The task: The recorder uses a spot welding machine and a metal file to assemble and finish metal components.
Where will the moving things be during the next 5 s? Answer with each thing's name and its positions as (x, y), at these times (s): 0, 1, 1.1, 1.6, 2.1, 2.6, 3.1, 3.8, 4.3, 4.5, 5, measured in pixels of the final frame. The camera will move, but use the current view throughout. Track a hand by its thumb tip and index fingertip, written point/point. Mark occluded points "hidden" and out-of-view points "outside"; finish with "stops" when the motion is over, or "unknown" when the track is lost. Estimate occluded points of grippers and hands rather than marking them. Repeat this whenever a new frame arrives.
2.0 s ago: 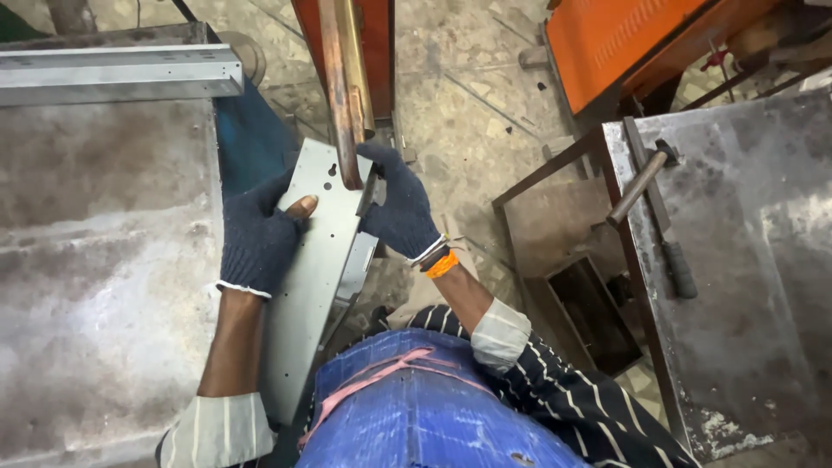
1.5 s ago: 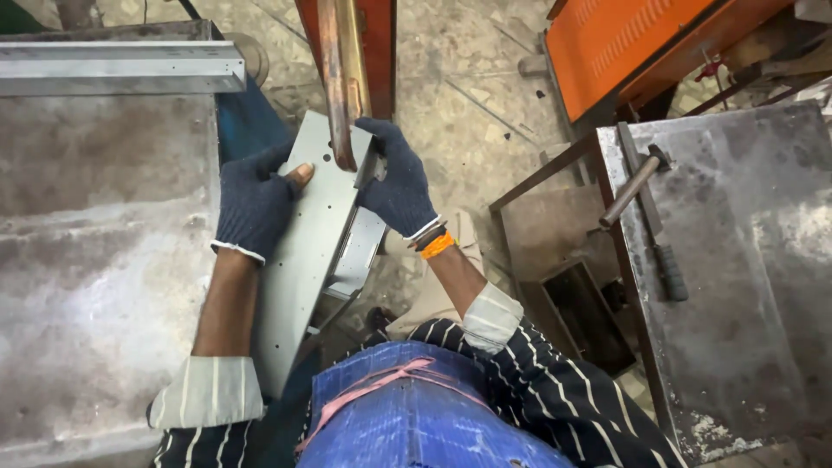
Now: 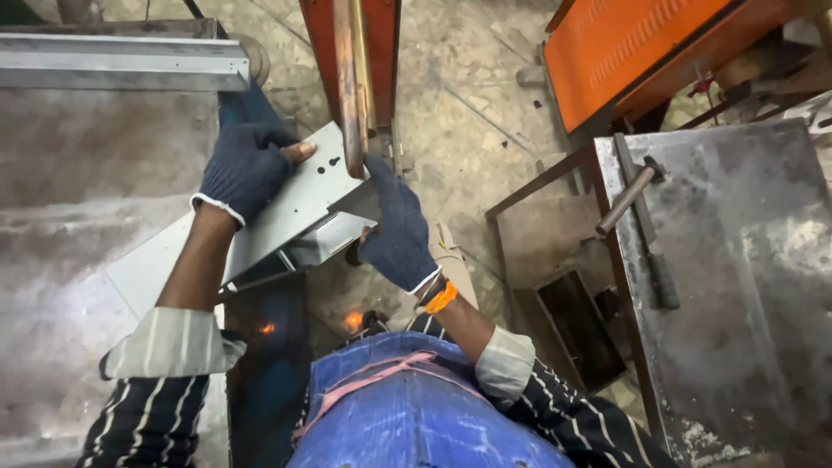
grey sheet-metal frame with vents: (266, 227) (286, 292) (310, 295) (402, 303) (622, 355) (608, 324) (807, 379) outside outside outside outside
small flat metal strip: hidden (286, 179) (312, 181) (385, 183) (499, 198) (551, 211) (535, 144) (532, 176) (552, 213) (550, 213) (519, 227)
small flat metal strip: hidden (408, 194) (407, 182) (484, 258) hidden hidden hidden hidden hidden hidden hidden
left hand: (308, 154)/(295, 156) (290, 192)/(284, 196) (318, 200)/(305, 167) (395, 202)/(384, 218) (504, 220)/(484, 235) (547, 228)/(528, 248) (539, 165)/(531, 182) (539, 193)/(543, 196) (562, 219)/(552, 240) (562, 218)/(552, 240) (531, 236)/(527, 252)
right hand: (374, 227)/(370, 169) (433, 195)/(430, 191) (432, 185)/(431, 176) (490, 259)/(477, 232) (598, 280)/(544, 258) (516, 326)/(524, 311) (577, 353)/(614, 374) (800, 319)/outside (808, 252)/outside (816, 246)/outside outside

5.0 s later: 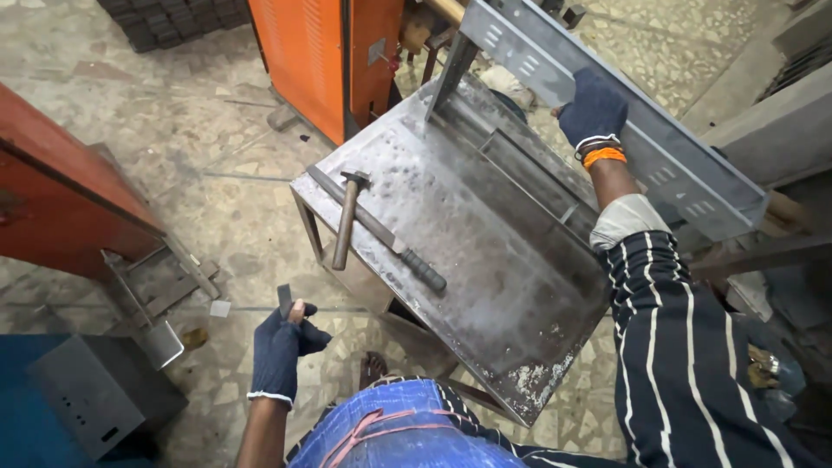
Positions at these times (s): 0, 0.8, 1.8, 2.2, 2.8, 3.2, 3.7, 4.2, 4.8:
grey sheet-metal frame with vents: (578, 143) (322, 285) stops
small flat metal strip: (285, 300) (252, 348) outside outside (65, 458) (123, 388) (98, 423) outside outside
left hand: (299, 302)/(314, 312) (259, 350)/(281, 346) outside outside outside (141, 403)/(152, 409) (113, 425)/(157, 432) outside outside
right hand: (552, 109)/(577, 78) (345, 229)/(367, 205) (172, 351)/(170, 339) outside (133, 430)/(132, 415) (236, 324)/(230, 336) (146, 388)/(122, 382) (45, 420)/(34, 434) outside/(11, 402)

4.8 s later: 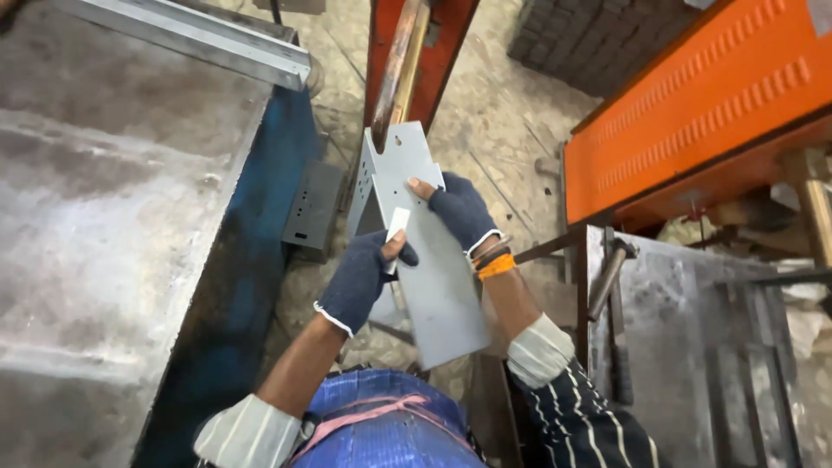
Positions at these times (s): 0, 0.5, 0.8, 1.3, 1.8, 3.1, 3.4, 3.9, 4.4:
grey sheet-metal frame with vents: (413, 254) (389, 235) (389, 230) (397, 224) (407, 211) (403, 203) (402, 204) (398, 207) (396, 214)
small flat metal strip: (397, 231) (382, 242) (327, 180) hidden hidden hidden hidden hidden hidden
left hand: (401, 230)/(408, 261) (383, 249)/(387, 269) (332, 191)/(334, 186) (360, 151)/(366, 137) (386, 159)/(386, 129) (395, 128)/(385, 120) (386, 129)/(385, 121) (364, 138)/(379, 125) (363, 139)/(374, 132)
right hand: (415, 185)/(419, 187) (398, 250)/(415, 171) (375, 252)/(425, 173) (388, 254)/(426, 178) (391, 245)/(428, 172) (402, 237)/(430, 161) (400, 238)/(428, 159) (390, 242)/(414, 161) (388, 236)/(403, 166)

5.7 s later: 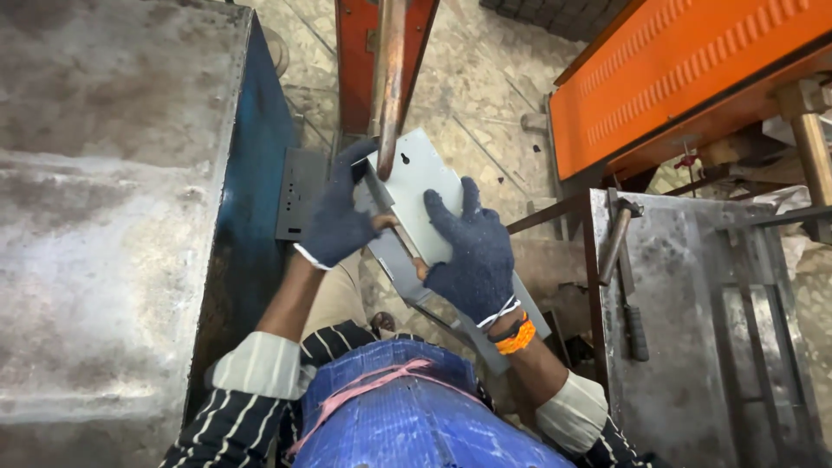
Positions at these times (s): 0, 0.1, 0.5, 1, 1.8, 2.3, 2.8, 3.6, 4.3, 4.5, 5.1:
grey sheet-metal frame with vents: (435, 247) (434, 249) (439, 251) (442, 250) (432, 237) (434, 236) (446, 240) (468, 217) (468, 208) (467, 204) (462, 225)
left hand: (397, 215)/(369, 145) (415, 210)/(366, 139) (387, 183)/(372, 153) (393, 183)/(374, 150) (409, 169)/(368, 135) (405, 173)/(362, 137) (413, 200)/(367, 153) (416, 222)/(370, 159) (414, 218)/(371, 159) (415, 209)/(376, 149) (410, 210)/(372, 149)
right hand: (420, 267)/(427, 192) (423, 267)/(427, 194) (425, 266)/(430, 196) (425, 270)/(430, 196) (416, 253)/(421, 181) (414, 240)/(420, 173) (429, 258)/(426, 193) (456, 242)/(441, 179) (473, 238)/(444, 177) (460, 235)/(445, 172) (447, 247)/(443, 184)

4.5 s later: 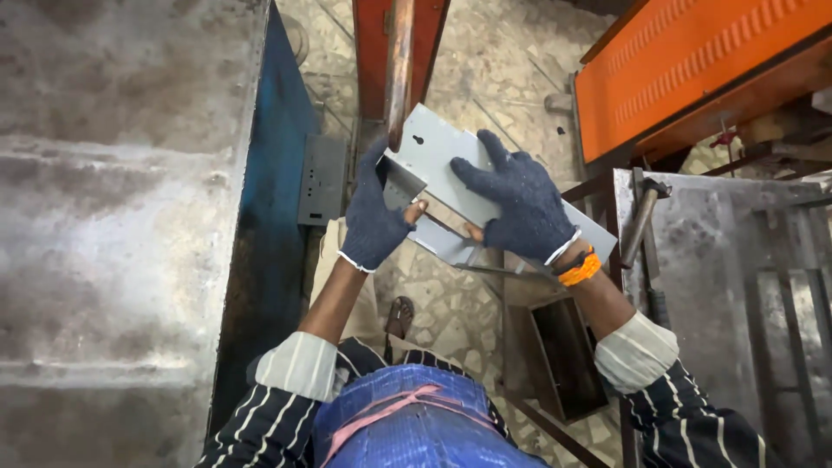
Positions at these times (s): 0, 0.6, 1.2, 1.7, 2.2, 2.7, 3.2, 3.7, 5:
grey sheet-metal frame with vents: (478, 198) (473, 220) (468, 224) (449, 238) (452, 252) (493, 306) (480, 290) (484, 285) (416, 271)
small flat metal strip: hidden hidden hidden hidden hidden (397, 218) (376, 174) (385, 176) hidden
left hand: (424, 203)/(383, 142) (418, 206)/(379, 142) (400, 207)/(385, 138) (378, 152)/(396, 139) (402, 188)/(417, 159) (391, 243)/(386, 243) (373, 190)/(377, 200) (385, 198)/(383, 209) (414, 253)/(414, 234)
right hand: (471, 230)/(454, 165) (457, 243)/(452, 178) (457, 245)/(452, 181) (440, 250)/(459, 164) (442, 256)/(509, 173) (456, 314)/(497, 231) (564, 349)/(671, 237) (606, 317)/(655, 211) (452, 288)/(478, 270)

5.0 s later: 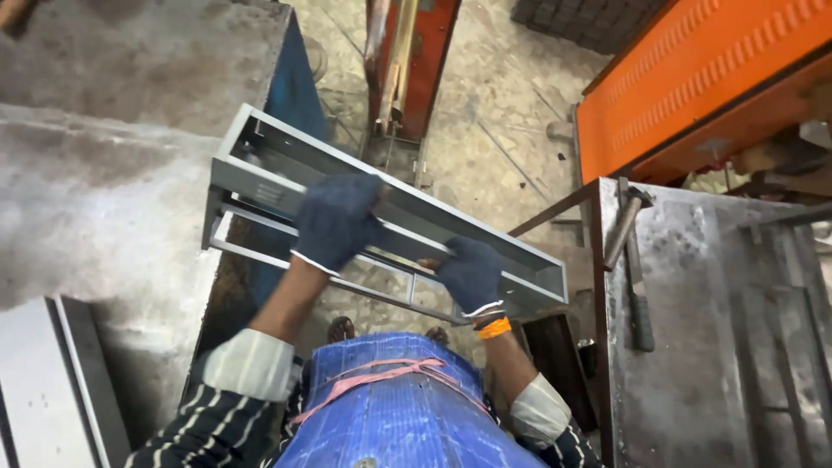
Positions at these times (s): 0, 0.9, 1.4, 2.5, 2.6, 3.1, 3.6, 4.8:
grey sheet-metal frame with vents: (383, 234) (387, 205) (437, 247) (441, 254) (447, 255) (449, 254) (445, 263) (414, 257)
small flat metal strip: hidden hidden (469, 142) (496, 163) (494, 160) (488, 159) (492, 182) hidden
left hand: (380, 209)/(381, 190) (510, 228)/(531, 198) (452, 129)/(435, 144) (480, 165)/(471, 189) (479, 162)/(472, 186) (469, 163)/(469, 189) (475, 189)/(471, 200) (421, 196)/(414, 183)
right hand: (420, 260)/(447, 247) (468, 256)/(466, 241) (480, 277)/(489, 274) (527, 241)/(513, 230) (508, 248)/(525, 220) (499, 254)/(534, 228) (556, 254)/(566, 210) (492, 231)/(495, 219)

